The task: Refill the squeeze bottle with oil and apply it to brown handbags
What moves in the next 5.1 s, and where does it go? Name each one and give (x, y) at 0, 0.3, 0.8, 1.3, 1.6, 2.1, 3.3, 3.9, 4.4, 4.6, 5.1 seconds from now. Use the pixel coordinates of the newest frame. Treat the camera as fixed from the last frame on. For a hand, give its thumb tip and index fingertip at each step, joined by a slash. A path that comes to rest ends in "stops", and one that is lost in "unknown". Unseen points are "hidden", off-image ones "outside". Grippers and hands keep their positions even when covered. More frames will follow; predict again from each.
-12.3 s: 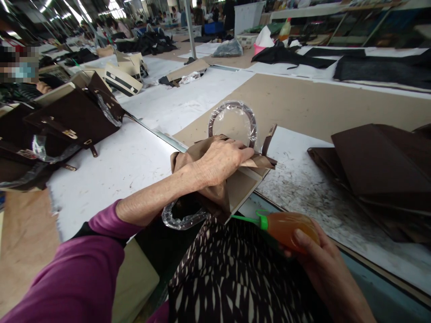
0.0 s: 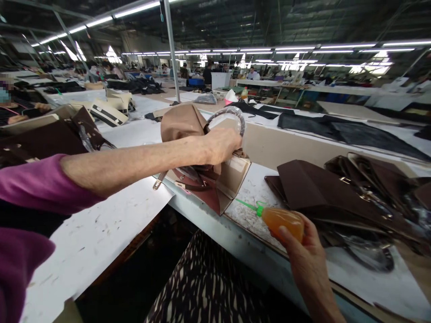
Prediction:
amber squeeze bottle with green nozzle: (281, 223) (272, 215) (264, 215) (258, 220) (257, 221) (256, 226) (243, 233) (237, 240) (241, 236) (240, 238) (238, 240)
brown handbag with tan lining and wrapped handles: (202, 170) (197, 174) (193, 181) (183, 193) stops
left hand: (225, 154)/(230, 156) (213, 170)/(218, 164) (206, 181)/(211, 175) (194, 194)/(203, 188) (190, 199)/(200, 192) (191, 202)/(199, 195) (191, 198)/(201, 193) (195, 195)/(201, 192) stops
right hand: (282, 226)/(293, 213) (267, 219)/(283, 204) (259, 220)/(272, 204) (256, 222)/(267, 209) (255, 222)/(265, 210) (256, 224)/(262, 217) (241, 230)/(246, 220) (235, 237)/(239, 226) (240, 233)/(240, 226) (239, 236)/(238, 228) (237, 236)/(238, 227)

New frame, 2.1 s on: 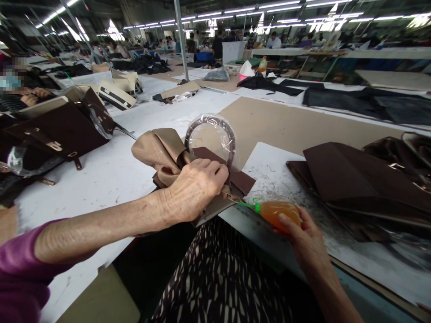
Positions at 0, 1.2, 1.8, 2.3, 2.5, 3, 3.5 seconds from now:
amber squeeze bottle with green nozzle: (279, 215) (267, 224) (261, 231) (266, 227) (265, 230) (263, 231) (266, 242)
left hand: (208, 189)/(218, 181) (209, 185)/(219, 180) (213, 181)/(220, 178) (212, 184)/(220, 178) stops
right hand: (280, 214)/(285, 206) (266, 222)/(269, 209) (261, 229)/(262, 215) (266, 225)/(262, 215) (265, 228)/(261, 218) (263, 228)/(260, 217) (264, 242)/(271, 224)

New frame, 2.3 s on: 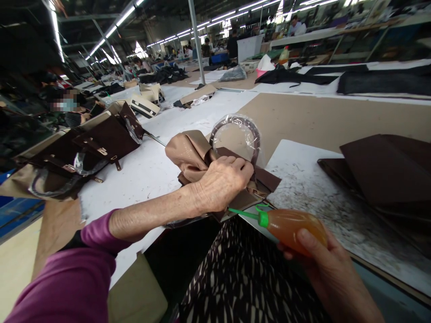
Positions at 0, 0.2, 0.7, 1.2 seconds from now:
amber squeeze bottle with green nozzle: (295, 230) (294, 232) (292, 233) (296, 245)
right hand: (295, 227)/(290, 217) (294, 230)/(288, 219) (292, 230)/(288, 219) (294, 244)/(301, 227)

